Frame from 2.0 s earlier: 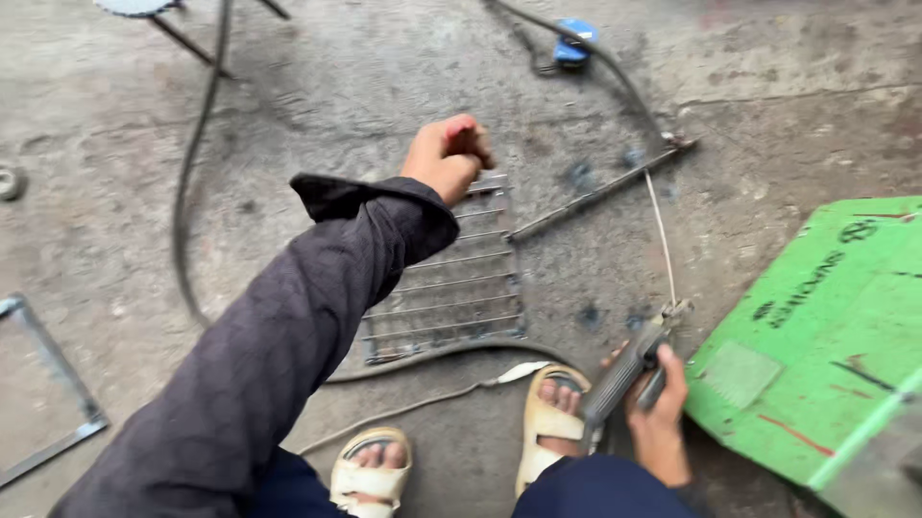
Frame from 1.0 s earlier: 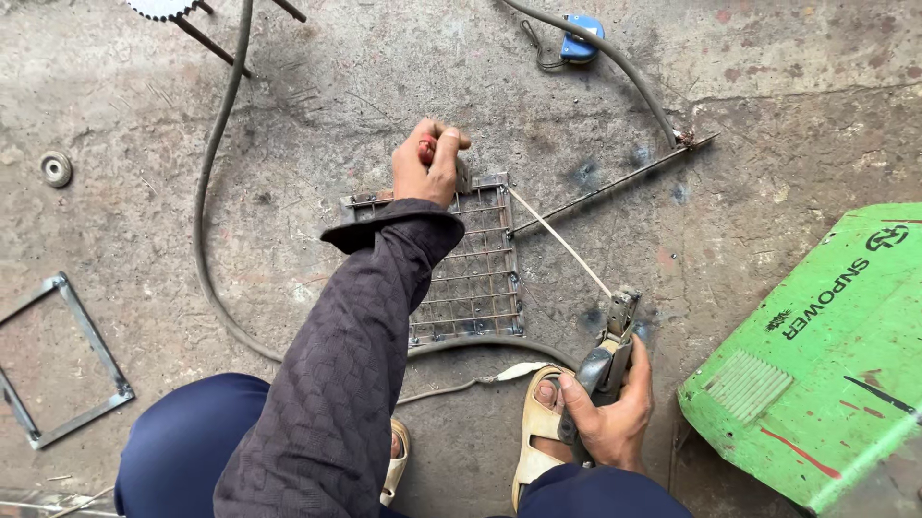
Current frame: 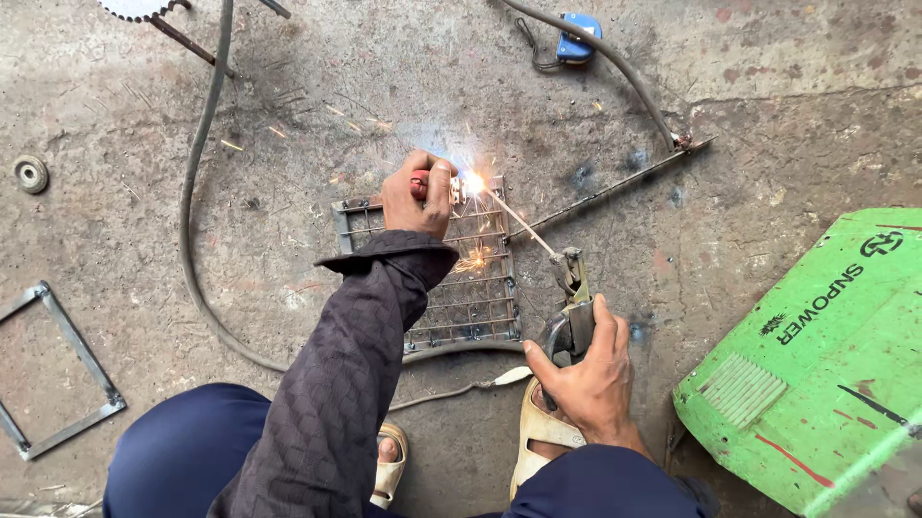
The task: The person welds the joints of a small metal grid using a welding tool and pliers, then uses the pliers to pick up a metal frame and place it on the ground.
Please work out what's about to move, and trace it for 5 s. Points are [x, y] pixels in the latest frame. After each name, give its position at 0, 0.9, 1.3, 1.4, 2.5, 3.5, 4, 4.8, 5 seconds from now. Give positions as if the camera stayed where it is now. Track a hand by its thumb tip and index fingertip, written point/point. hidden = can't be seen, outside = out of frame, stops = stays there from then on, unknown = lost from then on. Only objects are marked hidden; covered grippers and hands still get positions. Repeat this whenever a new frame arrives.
welding electrode holder with rod: [576, 322] [579, 322] [579, 324] [578, 324] [563, 347] [533, 318] [529, 315] [515, 318] [503, 313]
red-handled pliers: [425, 183] [426, 185] [427, 184] [426, 186] [357, 199] [359, 197] [360, 198] [307, 209] [317, 207]
left hand: [441, 164]/[446, 176] [446, 162]/[449, 175] [443, 165]/[446, 175] [442, 171]/[442, 171] [370, 176]/[370, 180] [379, 178]/[379, 181] [381, 177]/[381, 177] [324, 185]/[324, 190] [329, 183]/[330, 189]
right hand: [531, 350]/[605, 298] [538, 343]/[605, 300] [540, 342]/[597, 300] [538, 342]/[600, 300] [526, 366]/[583, 318] [495, 340]/[556, 292] [494, 339]/[555, 288] [480, 340]/[531, 290] [469, 338]/[523, 285]

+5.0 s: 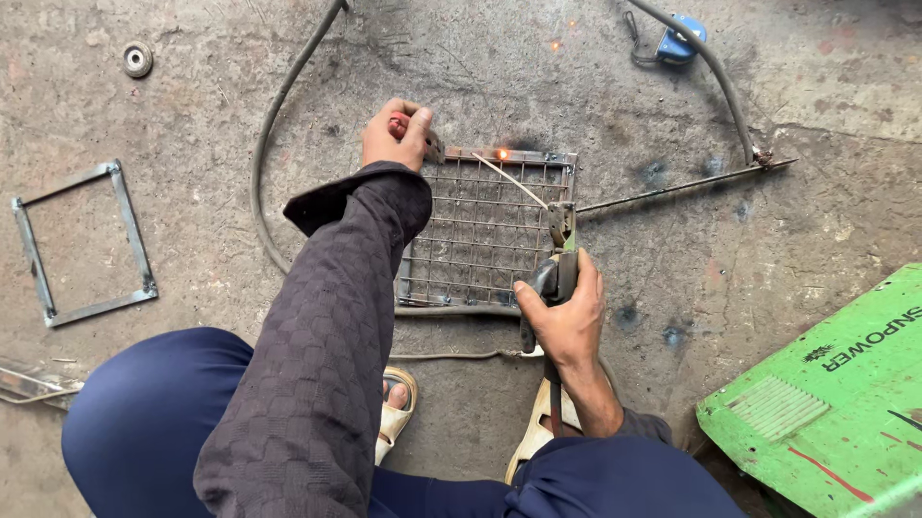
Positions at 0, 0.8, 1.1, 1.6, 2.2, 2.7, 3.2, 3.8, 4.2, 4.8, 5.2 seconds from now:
welding electrode holder with rod: [559, 272] [548, 265] [547, 265] [573, 279] [560, 323] [464, 357] [469, 318] [464, 322] [512, 436] [487, 421] [461, 353]
red-handled pliers: [406, 131] [403, 121] [402, 123] [425, 38] [356, 160] [379, 157] [348, 142] [322, 159] [331, 150] [348, 196] [273, 317]
left hand: [425, 111]/[422, 118] [427, 111]/[426, 118] [427, 112]/[423, 119] [442, 63]/[425, 64] [375, 166]/[380, 165] [389, 169]/[394, 164] [364, 149]/[369, 143] [337, 165]/[342, 164] [351, 154]/[352, 152] [358, 196]/[360, 189] [299, 328]/[294, 305]
right hand: [520, 288]/[584, 250] [509, 283]/[569, 242] [508, 282]/[570, 242] [537, 294]/[588, 255] [523, 363]/[586, 288] [454, 410]/[471, 296] [462, 352]/[453, 282] [455, 362]/[460, 282] [478, 467]/[528, 383] [450, 427]/[526, 364] [415, 371]/[490, 314]

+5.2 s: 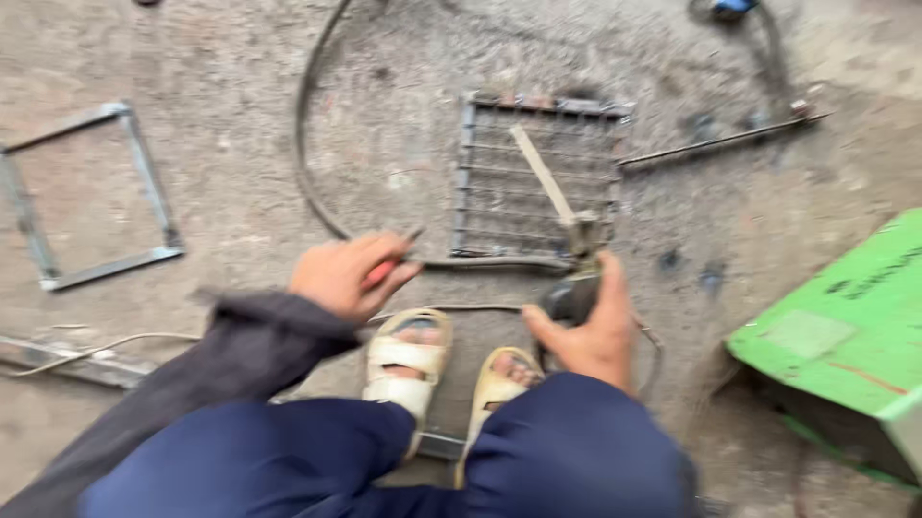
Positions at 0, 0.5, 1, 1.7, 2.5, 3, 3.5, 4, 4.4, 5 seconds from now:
welding electrode holder with rod: [579, 288] [560, 272] [575, 469] [422, 376] [407, 341] [405, 338] [408, 336] [404, 334] [401, 334] [392, 318]
red-handled pliers: [388, 265] [360, 122] [527, 75] [539, 152] [517, 154] [507, 154] [530, 162] [541, 160] [538, 158] [534, 143]
left hand: [416, 274]/[405, 252] [372, 142]/[353, 131] [513, 117]/[505, 113] [536, 150]/[534, 153] [516, 170]/[507, 176] [511, 171]/[504, 174] [531, 171]/[521, 175] [539, 173]/[540, 175] [535, 176]/[535, 175] [525, 148]/[527, 145]
right hand: [532, 308]/[606, 251] [511, 288]/[590, 233] [505, 455]/[626, 448] [378, 392]/[467, 348] [372, 364]/[426, 317] [371, 360]/[427, 312] [371, 361]/[430, 313] [372, 359]/[423, 309] [380, 361]/[414, 310] [366, 339]/[411, 294]

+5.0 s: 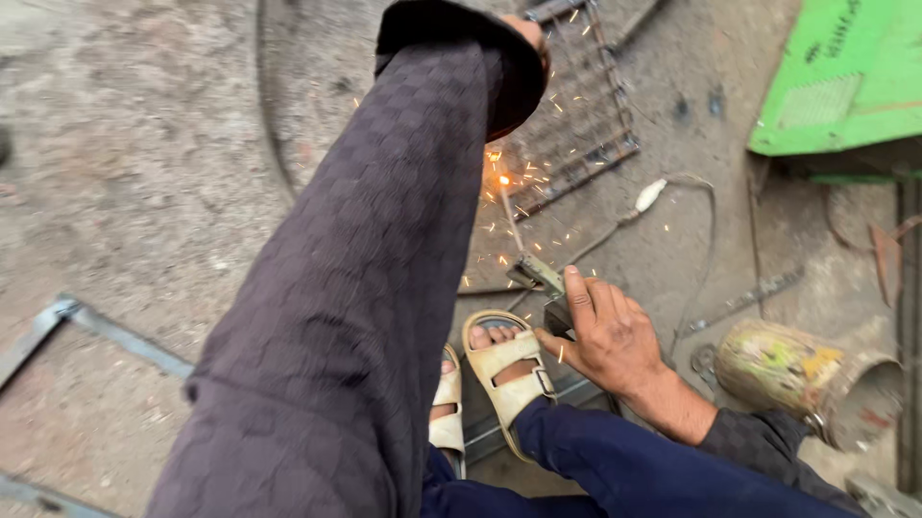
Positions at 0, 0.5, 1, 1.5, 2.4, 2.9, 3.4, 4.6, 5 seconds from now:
welding electrode holder with rod: [562, 299] [548, 276] [539, 267] [539, 268] [547, 243] [532, 226] [526, 222] [524, 197] [516, 190]
red-handled pliers: [545, 60] [504, 36] [511, 32] [513, 37] outside [502, 2] [506, 9] outside outside
left hand: [540, 71]/[536, 67] [511, 71]/[511, 59] [511, 69]/[513, 61] [515, 64]/[516, 64] [510, 14]/[519, 2] [496, 19]/[503, 31] [516, 12]/[507, 33] outside outside
right hand: [544, 334]/[571, 265] [535, 317]/[558, 248] [530, 310]/[547, 239] [531, 304]/[542, 238] [531, 282]/[553, 211] [521, 262]/[538, 189] [518, 258]/[531, 184] [513, 238]/[533, 158] [507, 233]/[524, 154]

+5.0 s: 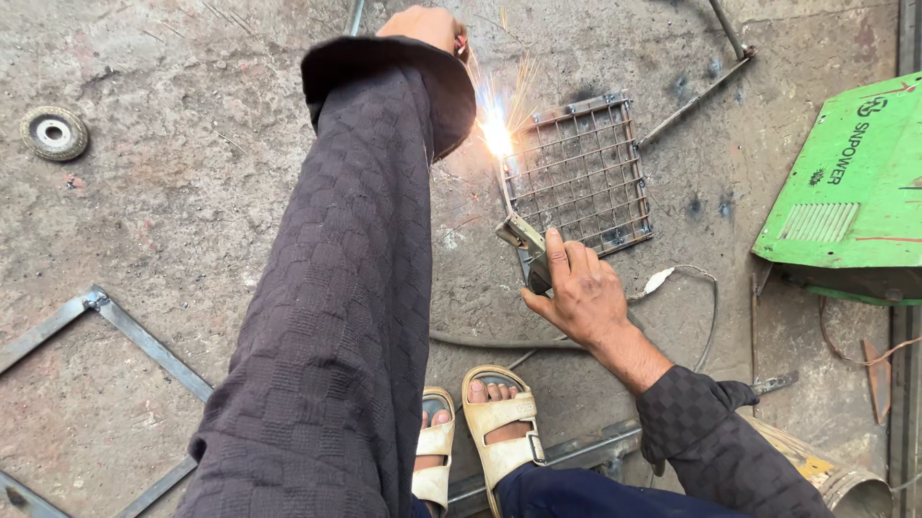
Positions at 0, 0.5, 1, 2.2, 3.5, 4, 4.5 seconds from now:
welding electrode holder with rod: [542, 259] [543, 267] [727, 351] [700, 441] stops
red-handled pliers: [461, 48] hidden hidden hidden [458, 223] stops
left hand: [461, 45]/[466, 36] [453, 66]/[457, 56] [462, 83]/[463, 80] [394, 152]/[370, 146] unknown
right hand: [526, 296]/[554, 228] [526, 300]/[556, 231] [663, 341]/[744, 316] [573, 321]/[599, 300] [519, 249]/[522, 228] [561, 207]/[590, 170] [549, 216]/[573, 174]

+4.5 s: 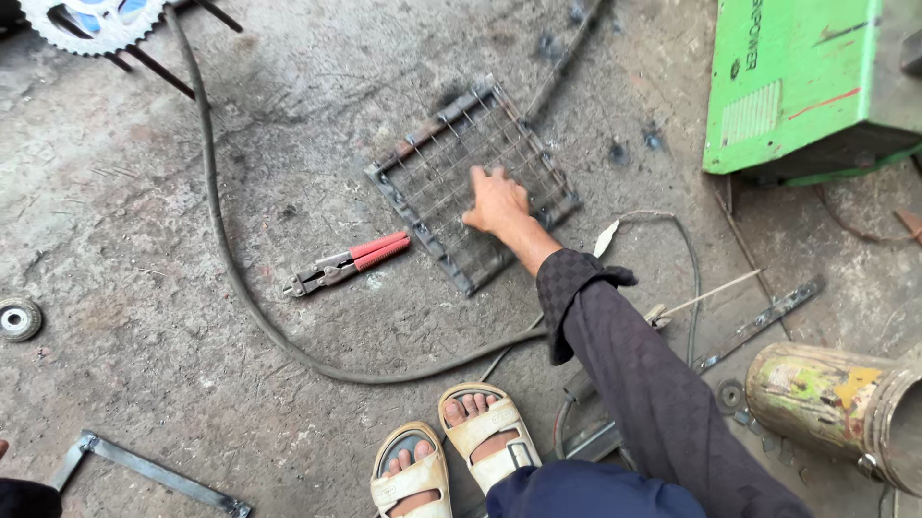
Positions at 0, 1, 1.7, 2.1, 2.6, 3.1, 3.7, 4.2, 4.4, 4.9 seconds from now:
square metal frame with wire grid: [473, 184] [462, 225] [457, 223] [469, 226] [446, 216] [479, 169] [456, 185] [460, 182] [472, 190] [493, 139]
right hand: [467, 221]/[476, 173] [463, 265]/[456, 200] [460, 263]/[452, 224] [467, 257]/[460, 213] [446, 254]/[442, 215] [471, 208]/[484, 156] [477, 209]/[488, 183] [463, 216]/[481, 168] [480, 216]/[495, 181] [510, 198]/[521, 160]

